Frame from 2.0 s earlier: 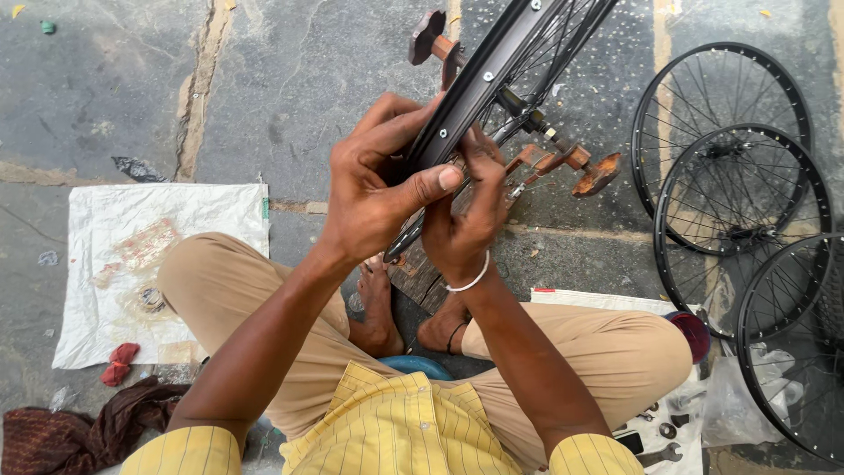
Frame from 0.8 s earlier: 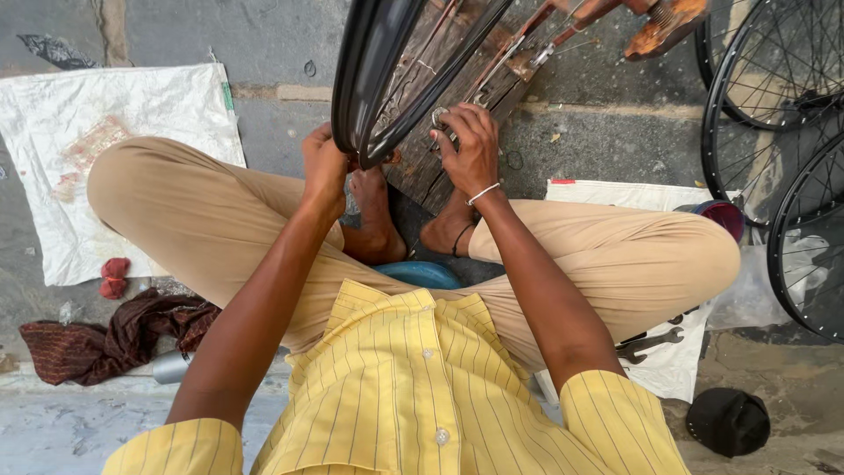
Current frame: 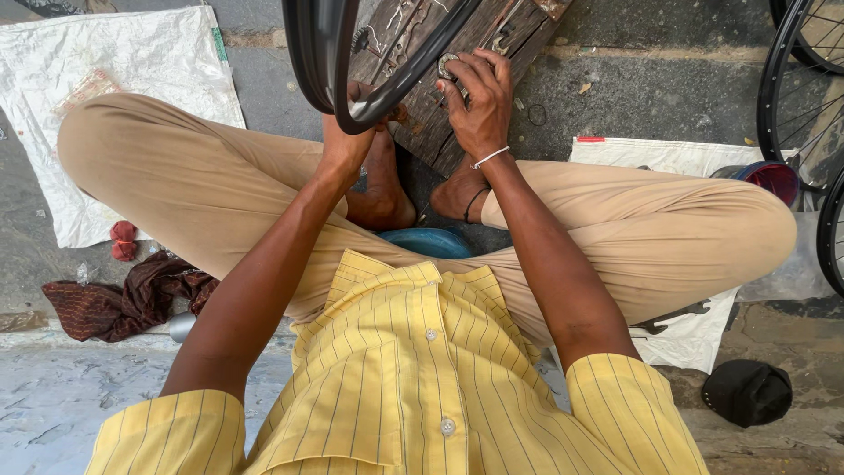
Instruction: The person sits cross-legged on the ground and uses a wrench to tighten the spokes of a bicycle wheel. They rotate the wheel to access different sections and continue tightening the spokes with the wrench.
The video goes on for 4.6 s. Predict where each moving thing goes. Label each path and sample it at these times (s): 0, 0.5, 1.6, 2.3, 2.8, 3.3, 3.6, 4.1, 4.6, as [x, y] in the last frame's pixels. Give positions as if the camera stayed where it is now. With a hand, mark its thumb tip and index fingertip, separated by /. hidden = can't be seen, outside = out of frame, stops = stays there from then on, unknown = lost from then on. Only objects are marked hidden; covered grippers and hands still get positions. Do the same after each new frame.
black spoked bicycle wheel: [367, 53] [368, 53] [372, 45] [438, 43] [368, 39] [373, 39] [412, 13] outside hidden
small round metal spoke wrench: [447, 66] [448, 66] [450, 66] [448, 69] [446, 70] [449, 70] [424, 85] hidden hidden
left hand: [381, 102]/[380, 107] [379, 102]/[384, 108] [404, 111]/[384, 83] outside [386, 111]/[366, 87] [365, 119]/[346, 97] [361, 138]/[274, 56] [413, 124]/[349, 10] [467, 96]/outside
right hand: [440, 83]/[448, 67] [441, 84]/[449, 69] [442, 84]/[450, 69] [443, 85]/[451, 69] [442, 86]/[449, 69] [441, 86]/[449, 70] [416, 106]/[431, 78] [396, 72]/outside [393, 93]/outside

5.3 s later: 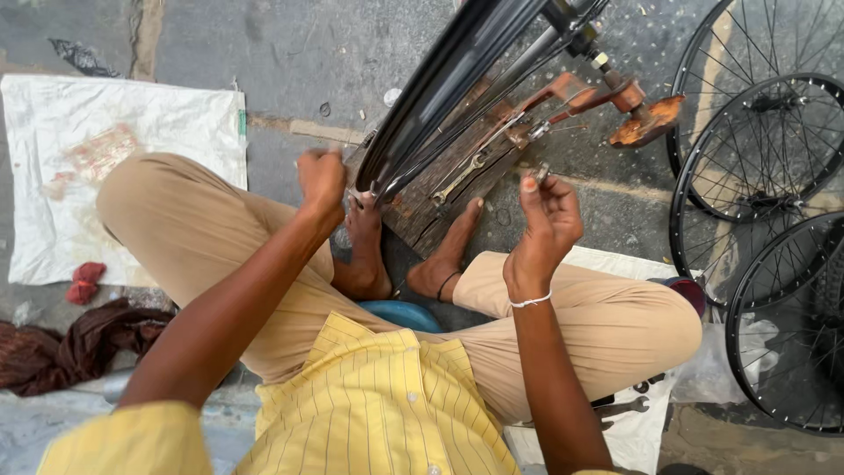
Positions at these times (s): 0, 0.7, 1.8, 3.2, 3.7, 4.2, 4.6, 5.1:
black spoked bicycle wheel: [468, 79] [520, 91] [514, 79] [481, 60] [526, 80] [513, 75] [492, 68] [600, 50]
small round metal spoke wrench: [541, 174] [473, 184] [405, 194] [391, 204] [414, 204] [396, 208] [452, 159] [499, 129]
left hand: [345, 96]/[345, 106] [437, 122]/[410, 119] [435, 119]/[408, 115] [434, 124]/[407, 124] [433, 125]/[404, 127] [433, 124]/[403, 124] [408, 102]/[402, 86] [473, 124]/[465, 121]
right hand: [532, 173]/[541, 171] [472, 190]/[474, 193] [382, 186]/[396, 176] [362, 181]/[394, 204] [406, 193]/[416, 179] [385, 194]/[400, 197] [442, 169]/[457, 156] [485, 164]/[491, 117]

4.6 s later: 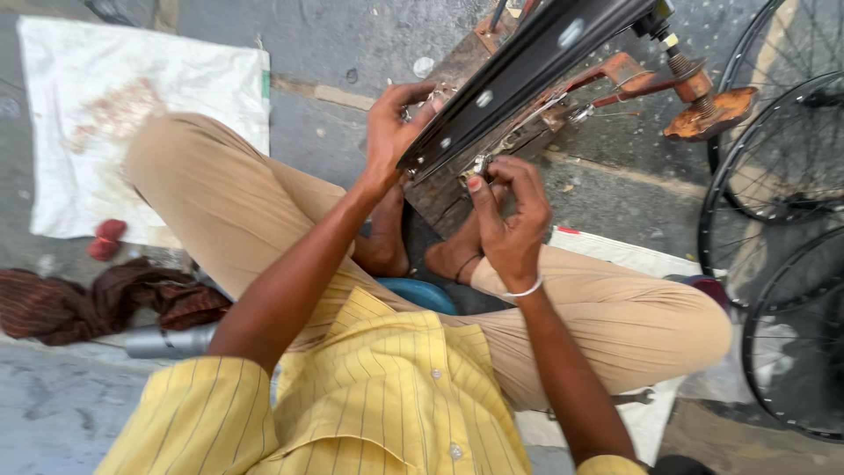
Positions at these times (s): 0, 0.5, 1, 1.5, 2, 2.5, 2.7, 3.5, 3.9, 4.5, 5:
black spoked bicycle wheel: [521, 73] [654, 75] [675, 90] [645, 103] [524, 88] [622, 53] [618, 59] [590, 57] [595, 60] [614, 48] [569, 71]
small round metal spoke wrench: [477, 168] [540, 151] [558, 154] [619, 109] [440, 213] [424, 257] [420, 259] [420, 216] [418, 216] [417, 228] [442, 249]
left hand: [432, 102]/[426, 84] [516, 145]/[504, 138] [545, 137]/[531, 137] [535, 32]/[561, 33] [450, 99]/[437, 100] [464, 129]/[439, 120] [464, 125]/[439, 116] [462, 124]/[437, 120] [459, 123]/[438, 117] [462, 118]/[440, 113] [457, 111]/[452, 108]
right hand: [467, 177]/[483, 164] [522, 184]/[535, 139] [557, 139]/[588, 136] [603, 126]/[629, 87] [447, 228]/[459, 202] [421, 266]/[430, 256] [416, 267]/[425, 256] [397, 211]/[423, 204] [402, 192]/[415, 183] [403, 204]/[425, 220] [423, 213]/[451, 247]

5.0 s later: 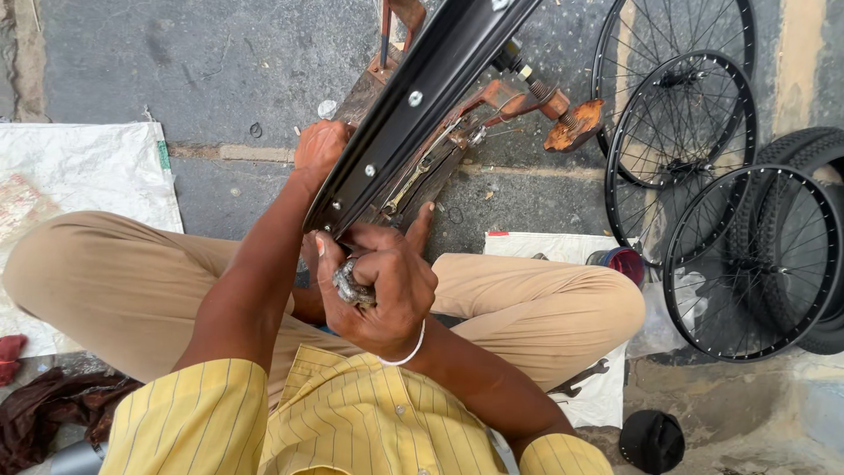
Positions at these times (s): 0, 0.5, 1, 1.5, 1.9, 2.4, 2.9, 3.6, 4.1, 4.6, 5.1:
black spoked bicycle wheel: [422, 99] [408, 108] [415, 101] [499, 91] [547, 106] [546, 122] [448, 154] [387, 122] [359, 134] [368, 138] [382, 141]
small round metal spoke wrench: [351, 281] [343, 248] [392, 212] [417, 206] [452, 198] hidden hidden hidden hidden hidden hidden
left hand: [359, 138]/[354, 136] [357, 137]/[343, 143] [350, 137]/[342, 135] [350, 196]/[363, 189] [436, 192]/[427, 178] [495, 140]/[475, 126] [385, 140]/[404, 130] [310, 221]/[318, 220] [333, 230]/[334, 236] [351, 224]/[334, 202] [346, 234]/[328, 226]
right hand: [325, 252]/[358, 278] [338, 242]/[353, 230] [383, 222]/[389, 213] [427, 243]/[406, 184] [444, 189]/[463, 176] [464, 167]/[484, 138] unknown

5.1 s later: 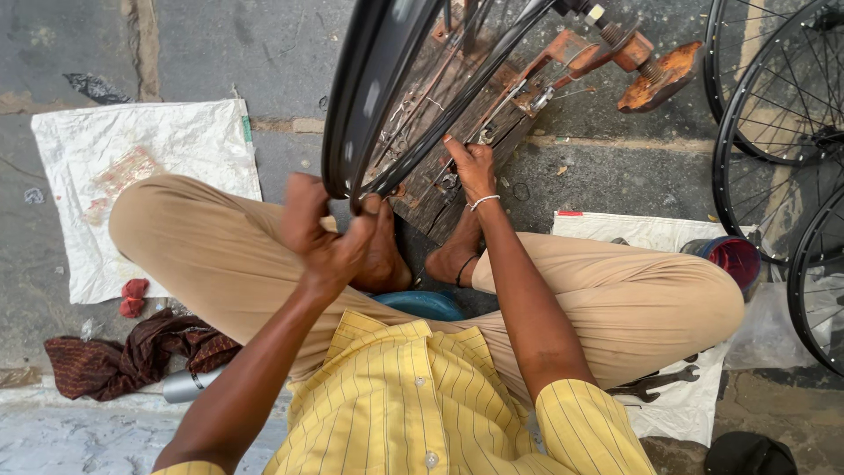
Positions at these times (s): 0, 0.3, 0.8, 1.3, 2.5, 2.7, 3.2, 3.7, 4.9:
black spoked bicycle wheel: [422, 82] [424, 58] [416, 92] [424, 83] [595, 34] [548, 23] [437, 105] [409, 135] [390, 148]
left hand: [378, 190]/[361, 181] [420, 79]/[374, 11] [389, 197]/[376, 170] [367, 220]/[340, 180] [438, 271]/[408, 142] [459, 235]/[361, 71] [307, 173]/[321, 172] [377, 193]/[384, 189] [402, 202]/[390, 177]
right hand: [449, 136]/[461, 165] [450, 135]/[460, 163] [446, 135]/[462, 165] [447, 161]/[462, 167] [392, 230]/[441, 173] [477, 167]/[515, 112] [464, 165]/[476, 186] [450, 146]/[466, 174] [445, 145]/[455, 172]

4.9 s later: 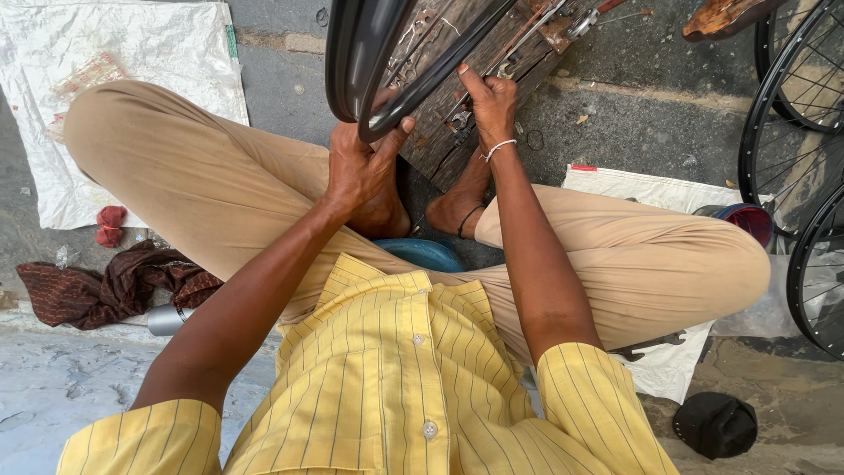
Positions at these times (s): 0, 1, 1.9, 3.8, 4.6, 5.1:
black spoked bicycle wheel: [402, 55] [422, 42] [439, 26] hidden [450, 38] [443, 50]
small round metal spoke wrench: hidden hidden [434, 110] outside hidden hidden
left hand: [413, 124]/[399, 94] [399, 86]/[370, 63] [386, 158]/[355, 104] unknown
right hand: [461, 65]/[469, 100] [461, 67]/[469, 100] [439, 131]/[456, 108] outside [466, 80]/[486, 116] [466, 81]/[485, 116]

